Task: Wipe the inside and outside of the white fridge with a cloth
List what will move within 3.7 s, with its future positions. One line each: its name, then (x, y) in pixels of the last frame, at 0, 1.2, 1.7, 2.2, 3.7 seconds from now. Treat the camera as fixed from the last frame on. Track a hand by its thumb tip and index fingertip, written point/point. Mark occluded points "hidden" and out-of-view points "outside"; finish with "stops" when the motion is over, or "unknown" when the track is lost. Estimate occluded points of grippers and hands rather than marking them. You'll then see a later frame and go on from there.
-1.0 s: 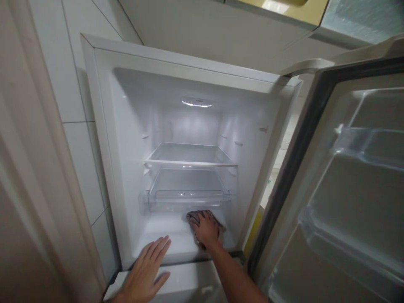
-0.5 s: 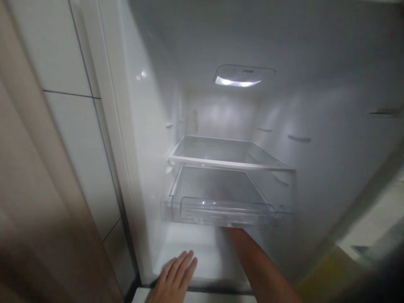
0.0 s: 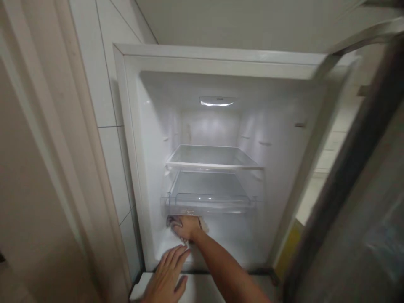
gray-brown patterned cloth: (186, 224) hidden hidden (198, 244) (193, 228)
left hand: (179, 273)/(190, 252) (190, 271)/(198, 233) (191, 273)/(195, 226) (193, 256)/(194, 225) (189, 241)/(187, 219)

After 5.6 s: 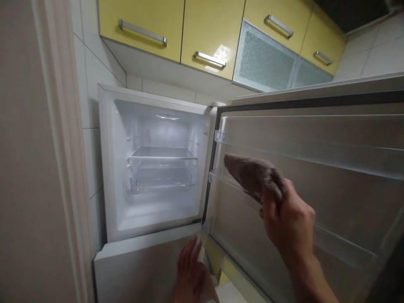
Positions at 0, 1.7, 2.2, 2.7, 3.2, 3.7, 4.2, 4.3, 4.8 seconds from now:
gray-brown patterned cloth: (254, 178) hidden hidden (172, 270) (176, 255) (163, 268) (153, 277) (155, 271) (172, 268)
white upper fridge door: (303, 198) (153, 169) (157, 163) (162, 156) stops
left hand: (198, 269)/(196, 245) (121, 271)/(94, 262) unknown

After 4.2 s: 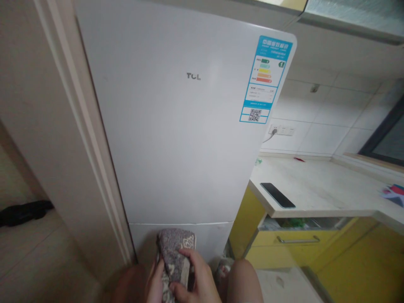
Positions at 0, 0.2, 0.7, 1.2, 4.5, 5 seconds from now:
gray-brown patterned cloth: (175, 259) (177, 257) (194, 262) (183, 265) hidden (251, 112)
left hand: (171, 249)/(168, 243) (173, 246)/(164, 233) unknown
right hand: (178, 292)/(176, 251) (186, 274)/(183, 249) (185, 277)/(182, 257) (183, 284)/(178, 257) unknown

